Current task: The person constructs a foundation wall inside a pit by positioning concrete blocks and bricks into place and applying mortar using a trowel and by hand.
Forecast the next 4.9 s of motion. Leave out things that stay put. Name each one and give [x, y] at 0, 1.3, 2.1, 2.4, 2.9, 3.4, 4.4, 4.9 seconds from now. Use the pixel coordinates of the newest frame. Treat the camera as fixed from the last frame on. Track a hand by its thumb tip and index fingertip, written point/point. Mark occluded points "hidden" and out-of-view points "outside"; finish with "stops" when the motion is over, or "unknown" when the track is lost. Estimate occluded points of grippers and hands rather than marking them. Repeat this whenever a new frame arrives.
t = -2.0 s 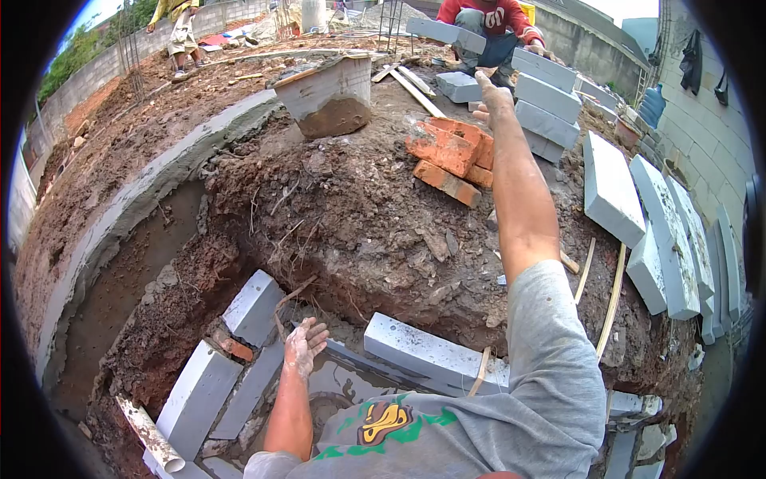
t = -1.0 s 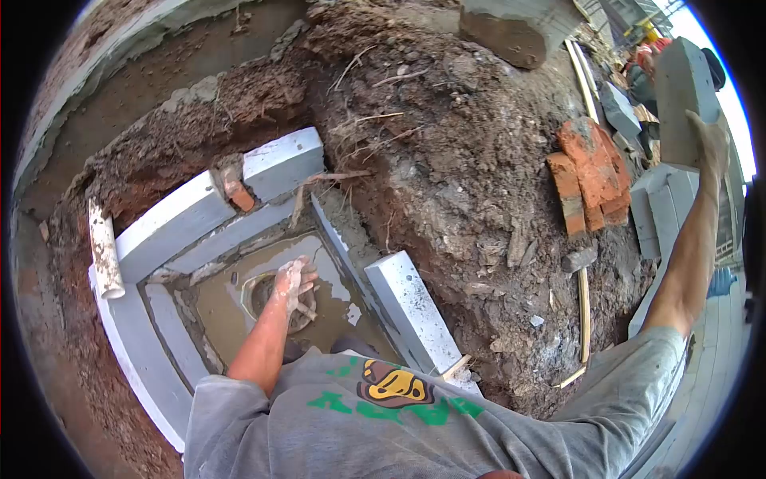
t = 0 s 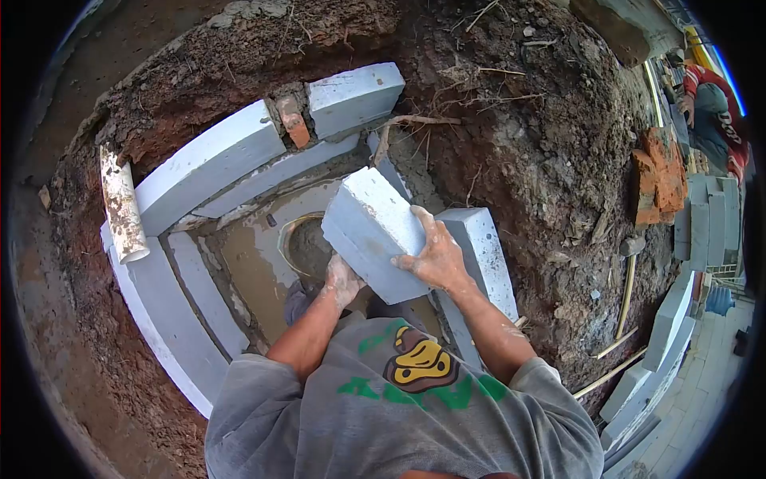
light grey concrete block: [377, 234] [421, 154] [405, 128] [403, 127] [403, 130] [402, 119] [402, 130] [413, 148]
left hand: [343, 240]/[366, 239] [393, 164]/[405, 167] unknown
right hand: [399, 262]/[418, 209] [425, 178]/[442, 142] [411, 151]/[436, 125] [408, 147]/[441, 124] [403, 147]/[434, 131] [404, 146]/[434, 130] [402, 146]/[436, 131] [407, 215]/[419, 198]

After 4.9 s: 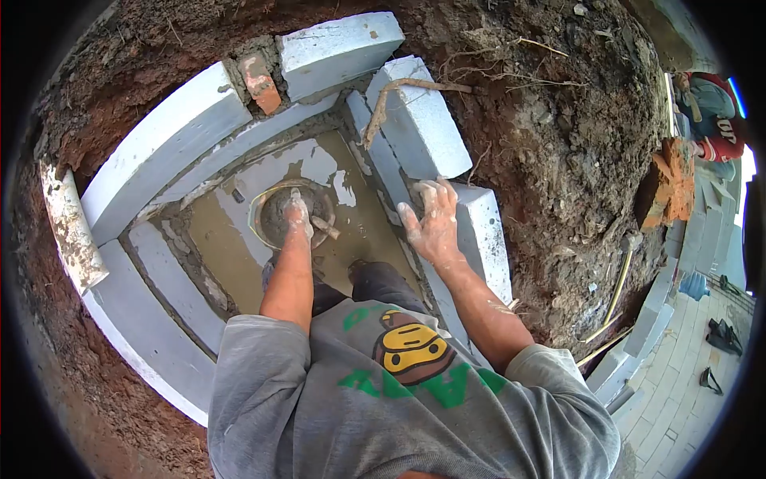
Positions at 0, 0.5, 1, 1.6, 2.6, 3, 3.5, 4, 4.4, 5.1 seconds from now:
light grey concrete block: [418, 122] [425, 108] [417, 108] [418, 135] stops
wooden-handled trowel: [320, 224] [320, 224] [320, 224] [320, 224] [294, 205] [323, 209] [376, 239] [340, 209] [319, 225] [312, 206]
left hand: [295, 188]/[303, 194] [382, 111]/[367, 107] [383, 117]/[371, 117] [246, 254]/[241, 261] [255, 221]/[259, 226] [272, 215]/[276, 218] [254, 222]/[258, 224] [260, 224]/[265, 227] stops
right hand: [408, 204]/[424, 184] [429, 149]/[435, 123] [420, 158]/[435, 123] [330, 229]/[337, 210] [295, 222]/[295, 215] [334, 226]/[334, 214] [370, 253]/[378, 252] [351, 232]/[354, 223] [317, 234]/[324, 232] [322, 224]/[325, 213]

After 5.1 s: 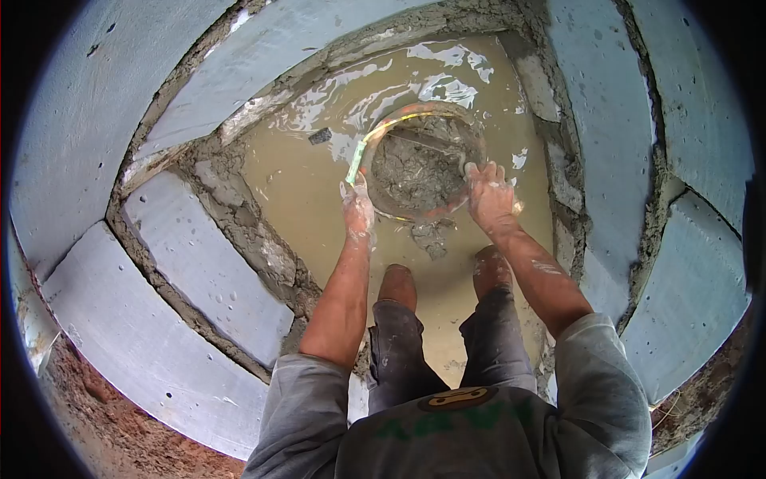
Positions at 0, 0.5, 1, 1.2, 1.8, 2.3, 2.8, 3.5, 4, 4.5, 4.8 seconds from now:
wooden-handled trowel: [452, 153] [416, 176] [421, 184] [412, 193] [434, 190] hidden hidden hidden [551, 253] [463, 206] [415, 190]
left hand: [356, 175]/[360, 176] [357, 171]/[365, 173] [364, 179]/[368, 178] [363, 182]/[370, 186] [354, 180]/[356, 180] [670, 205]/[635, 206] [729, 175]/[691, 160] [719, 181]/[677, 172] [324, 221]/[335, 215] [367, 194]/[376, 204] [374, 201]/[376, 206]
right hand: [468, 188]/[475, 171] [440, 207]/[442, 195] [441, 201]/[445, 195] [420, 215]/[424, 215] [452, 235]/[450, 233] unknown

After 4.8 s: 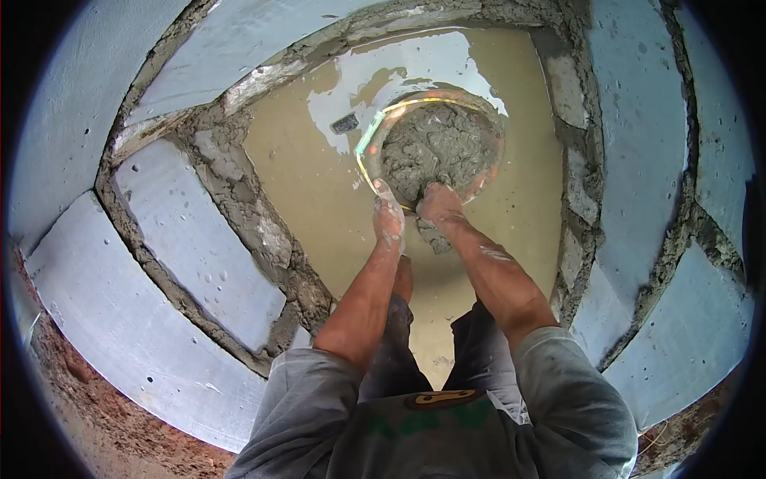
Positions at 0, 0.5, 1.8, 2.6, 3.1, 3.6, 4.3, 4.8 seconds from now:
wooden-handled trowel: [426, 180] [451, 177] hidden hidden hidden hidden hidden hidden
left hand: [383, 187]/[383, 193] [363, 183]/[369, 182] unknown
right hand: [428, 205]/[432, 200] [462, 232]/[468, 223] unknown

